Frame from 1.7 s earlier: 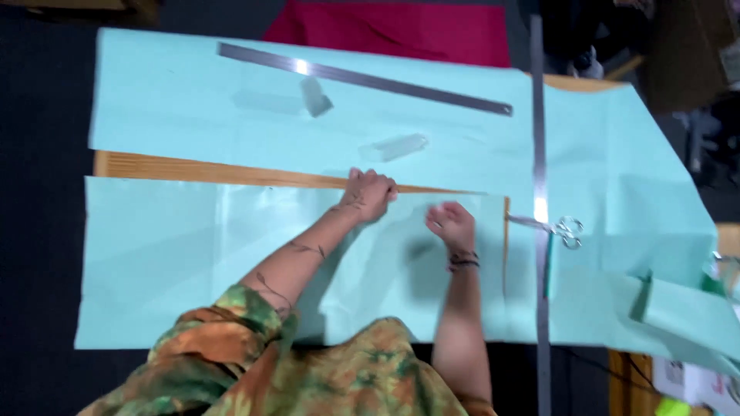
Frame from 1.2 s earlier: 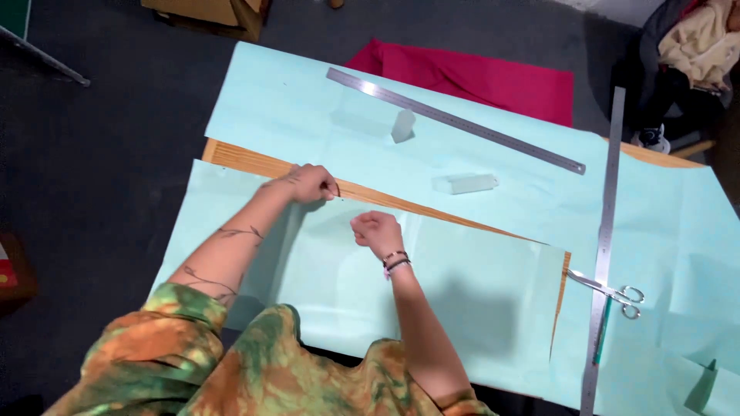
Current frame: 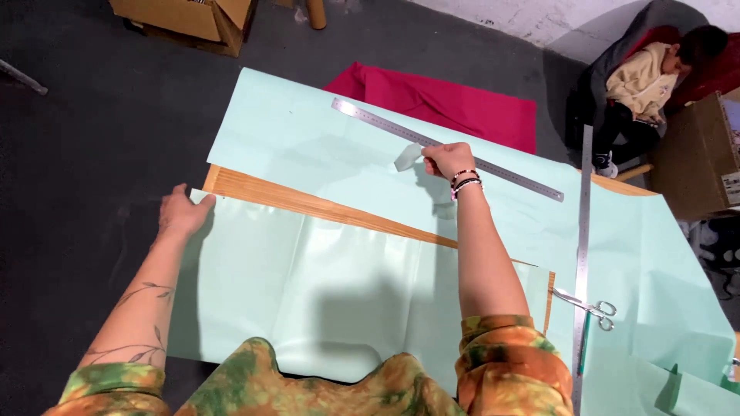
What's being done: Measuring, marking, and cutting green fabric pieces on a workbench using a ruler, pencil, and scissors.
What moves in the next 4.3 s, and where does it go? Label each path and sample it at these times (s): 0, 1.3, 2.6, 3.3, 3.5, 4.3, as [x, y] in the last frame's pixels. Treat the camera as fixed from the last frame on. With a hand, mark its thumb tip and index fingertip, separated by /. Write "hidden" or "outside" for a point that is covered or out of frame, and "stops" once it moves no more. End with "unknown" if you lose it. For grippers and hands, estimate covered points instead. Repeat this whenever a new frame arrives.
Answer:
cut rectangular mint green fabric piece: [353, 295] [347, 289] [351, 299] [369, 307] [369, 304] [349, 303]
left hand: [211, 196]/[185, 186] [227, 208]/[225, 212] [221, 302]/[217, 302] [287, 288]/[280, 292] [281, 283]/[280, 284] [262, 295]/[265, 292]
right hand: [426, 155]/[426, 156] [238, 221]/[248, 219] [256, 249]/[255, 247] [279, 269]/[286, 265] [274, 269]/[276, 265] [221, 293]/[224, 297]

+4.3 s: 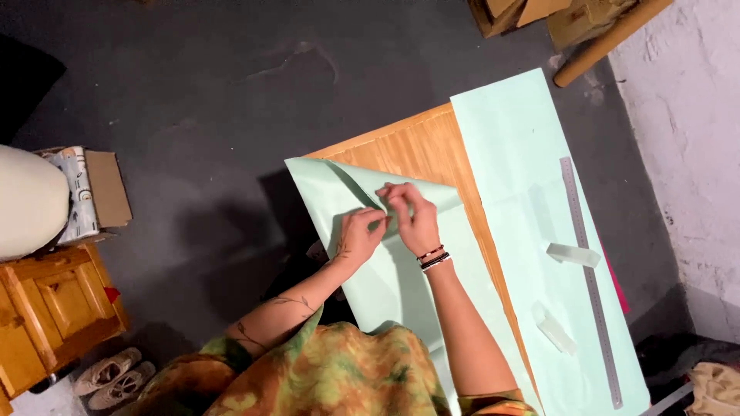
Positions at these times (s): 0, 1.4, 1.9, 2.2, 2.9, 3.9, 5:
cut rectangular mint green fabric piece: [428, 295] [416, 285] [437, 307] [440, 299] [440, 299] [440, 299] [448, 342]
left hand: [385, 221]/[389, 221] [335, 196]/[326, 186] [355, 198]/[346, 192] [363, 166]/[392, 183] [466, 277]/[463, 279] [336, 213]/[320, 199] [343, 344]/[398, 360]
right hand: [390, 196]/[388, 201] [324, 185]/[324, 182] [364, 114]/[358, 115] [410, 156]/[400, 152] [468, 278]/[472, 276] [595, 258]/[610, 278] [396, 337]/[388, 318]

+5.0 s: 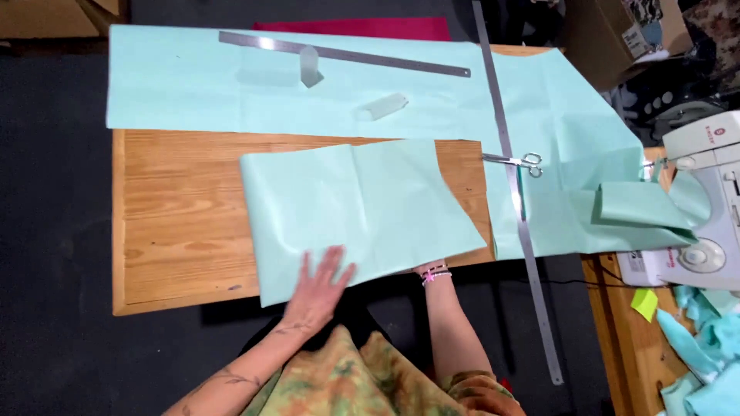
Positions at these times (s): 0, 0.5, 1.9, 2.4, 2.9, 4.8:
cut rectangular mint green fabric piece: [358, 214] [322, 217] [451, 242] outside outside hidden
crumpled turquoise fleece cloth: [711, 358] [711, 358] [711, 358] [711, 358] [711, 358] [724, 372]
left hand: [326, 312]/[352, 267] [217, 277]/[209, 253] unknown
right hand: [334, 262]/[319, 262] [417, 235]/[399, 222] [554, 384]/[568, 369] outside outside outside

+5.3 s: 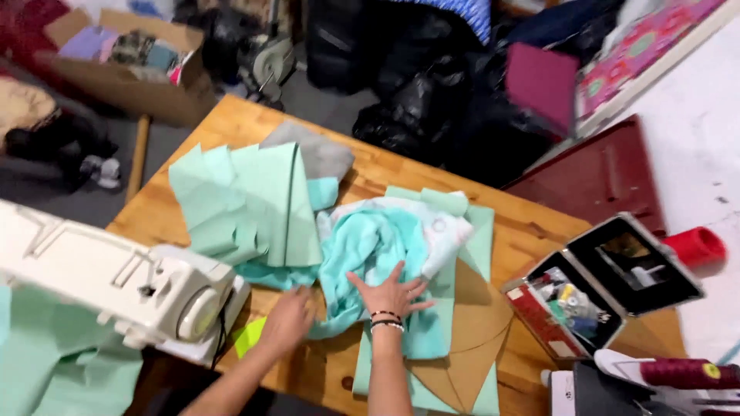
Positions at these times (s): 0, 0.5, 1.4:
crumpled turquoise fleece cloth: [379, 268] [371, 263] [459, 247]
white pastel-patterned cloth: [430, 231] [430, 231] [376, 254]
left hand: [313, 305]/[310, 300] [295, 273]/[300, 269] [368, 224]/[371, 217]
right hand: [348, 270]/[402, 264] [352, 290]/[390, 256] [412, 249]/[434, 222]

